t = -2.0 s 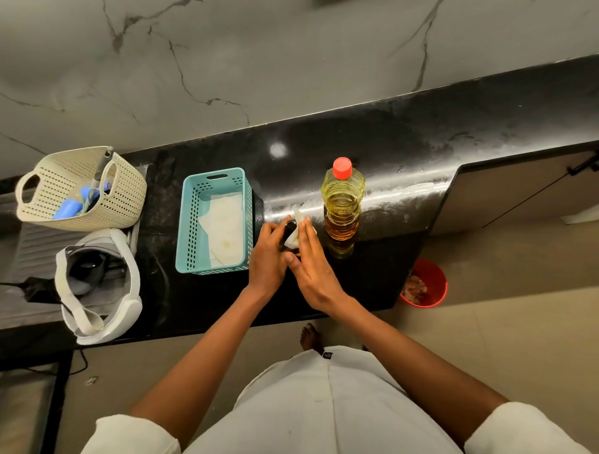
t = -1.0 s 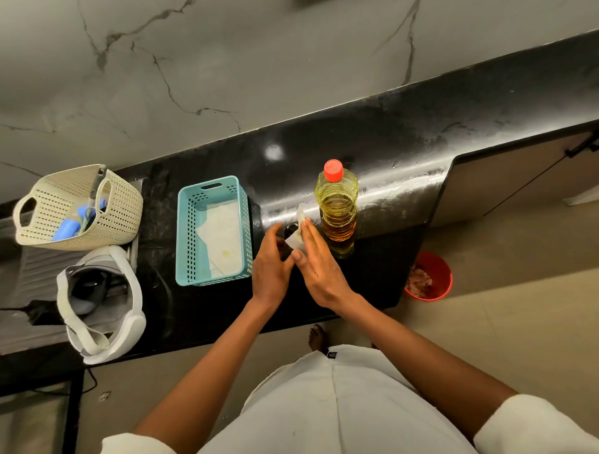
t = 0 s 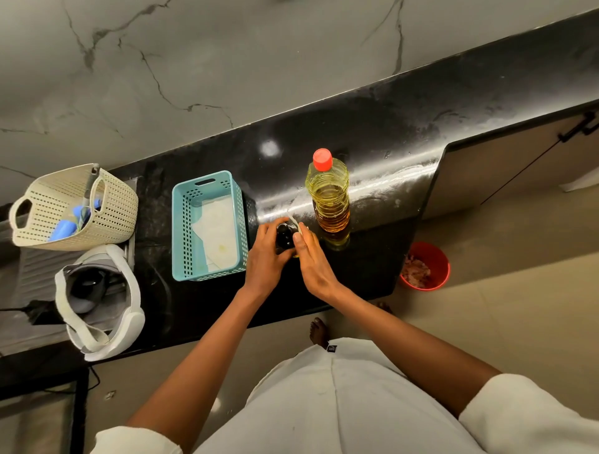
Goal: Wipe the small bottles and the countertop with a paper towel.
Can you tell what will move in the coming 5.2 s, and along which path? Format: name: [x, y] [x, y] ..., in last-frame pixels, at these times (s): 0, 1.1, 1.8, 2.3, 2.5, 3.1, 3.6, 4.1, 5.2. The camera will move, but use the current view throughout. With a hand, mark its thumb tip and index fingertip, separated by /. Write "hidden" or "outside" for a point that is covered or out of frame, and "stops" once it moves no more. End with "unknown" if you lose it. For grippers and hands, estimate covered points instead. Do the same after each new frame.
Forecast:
folded white paper towel: [294, 224] [289, 225] [297, 222] [297, 228] [290, 221] [298, 225] [303, 233] [304, 244] [301, 248]
left hand: [294, 247]/[287, 220] [292, 248]/[281, 217] [295, 245]/[271, 224] [286, 236]/[273, 240] [287, 235]/[271, 241] [290, 228]/[276, 236] [290, 224]/[271, 231] [302, 244]/[278, 233] [306, 235]/[284, 219]
right hand: [292, 235]/[297, 222] [285, 236]/[292, 217] [298, 232]/[296, 224] [289, 248]/[294, 228] [292, 232]/[289, 222] [294, 241]/[294, 228] [295, 251]/[296, 236] [307, 237]/[298, 237] [322, 227]/[287, 240]

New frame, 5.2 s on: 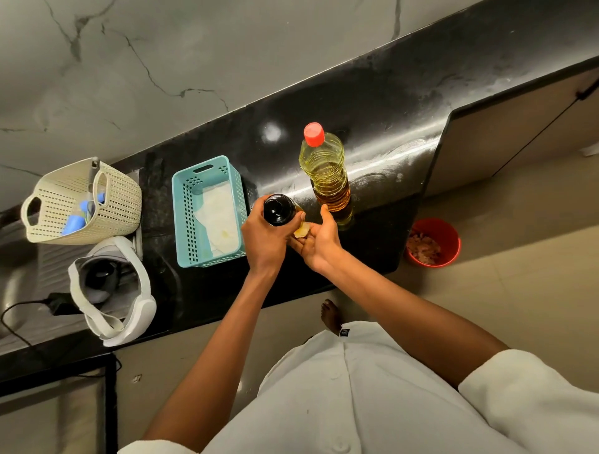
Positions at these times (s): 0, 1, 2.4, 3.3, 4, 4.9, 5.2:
small oil bottle with black cap: [283, 213] [275, 223] [285, 232] [303, 190] [369, 128] [368, 139] [368, 139]
tall oil bottle with red cap: [326, 170] [326, 170] [326, 170] [339, 144] [408, 94] [408, 100] [408, 100]
folded white paper towel: [301, 229] [298, 243] [358, 186] [341, 174] [404, 124] [410, 170] [351, 210]
left hand: [304, 215]/[281, 200] [296, 226]/[276, 216] [307, 240]/[280, 222] [326, 198]/[305, 185] [382, 140]/[367, 123] [374, 167]/[361, 164] [354, 212]/[351, 208]
right hand: [322, 207]/[287, 221] [308, 233]/[298, 236] [321, 193]/[353, 161] [321, 152]/[345, 134] [387, 96]/[417, 83] [410, 136]/[420, 145] [352, 184]/[357, 198]

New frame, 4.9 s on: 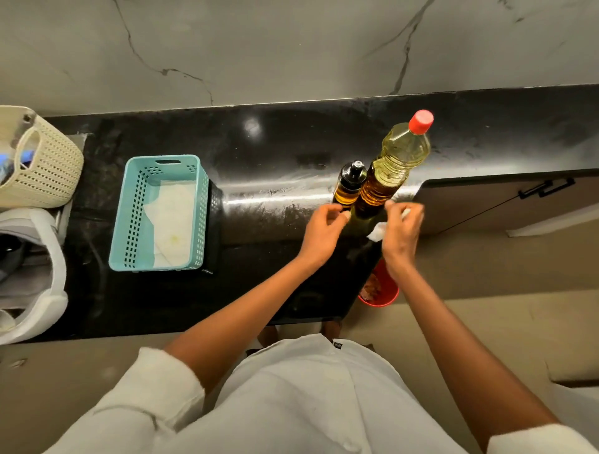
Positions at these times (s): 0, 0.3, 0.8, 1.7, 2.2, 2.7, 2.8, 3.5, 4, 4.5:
folded white paper towel: [380, 230] [315, 251] [290, 260] [330, 241] [274, 229] [242, 206] [256, 229] [313, 197] [253, 174] [298, 225]
left hand: [348, 217]/[336, 208] [318, 256]/[316, 249] [270, 264]/[283, 251] [252, 296]/[251, 259] [234, 290]/[225, 254] [222, 295]/[215, 269] stops
right hand: [388, 200]/[394, 209] [323, 226]/[324, 239] [304, 254]/[302, 251] [283, 253]/[318, 233] [243, 265]/[263, 231] [227, 250]/[238, 217] [240, 273]/[248, 237] [270, 214]/[302, 196] [224, 207]/[245, 176] [270, 257]/[289, 223]

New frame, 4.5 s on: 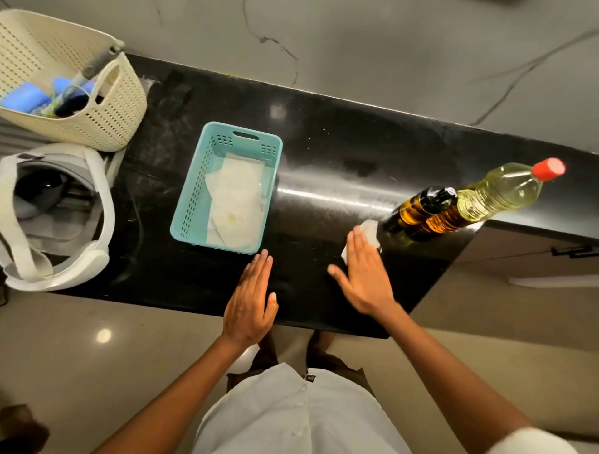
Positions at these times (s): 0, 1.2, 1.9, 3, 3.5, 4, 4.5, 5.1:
folded white paper towel: [366, 235] [323, 223] [337, 235] [311, 233] [419, 273] [319, 286] [289, 285] [400, 232]
left hand: [272, 292]/[267, 258] [273, 296]/[269, 257] [283, 296]/[267, 258] [285, 309]/[263, 259] [285, 311]/[268, 261] [287, 311]/[271, 262] [285, 307]/[271, 262] [285, 302]/[273, 260]
right hand: [331, 260]/[353, 230] [297, 269]/[310, 234] [301, 261]/[326, 233] [272, 268]/[297, 237] [376, 283]/[409, 268] [293, 325]/[319, 289] [256, 341]/[278, 294] [357, 249]/[388, 232]

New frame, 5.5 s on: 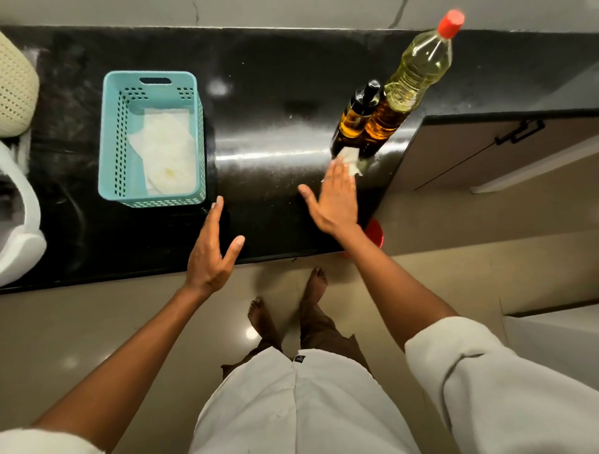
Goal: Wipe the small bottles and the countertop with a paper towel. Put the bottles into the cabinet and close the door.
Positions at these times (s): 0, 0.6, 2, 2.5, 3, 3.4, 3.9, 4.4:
folded white paper towel: [347, 161] [252, 226] [316, 233] [365, 243] [394, 262] [408, 244] [406, 219] hidden
left hand: [241, 235]/[220, 201] [237, 231]/[219, 201] [319, 236]/[321, 228] [373, 255]/[381, 241] [406, 269]/[419, 260] [421, 246]/[425, 242] [396, 237]/[398, 238] [396, 196]/[402, 195]
right hand: [303, 186]/[335, 165] [243, 283]/[248, 239] [324, 254]/[330, 220] [384, 258]/[381, 246] [413, 282]/[420, 258] [441, 247]/[437, 238] [432, 232]/[424, 224] [406, 205]/[407, 199]

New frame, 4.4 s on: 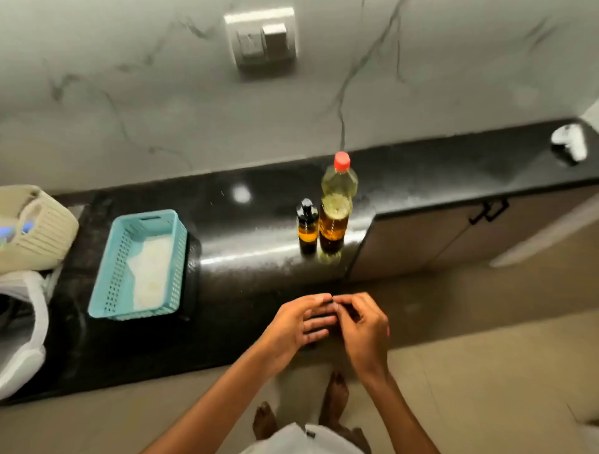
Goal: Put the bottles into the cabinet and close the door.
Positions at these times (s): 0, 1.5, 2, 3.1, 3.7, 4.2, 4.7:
left hand: [321, 300]/[332, 298] outside outside unknown
right hand: [339, 307]/[336, 302] outside outside unknown

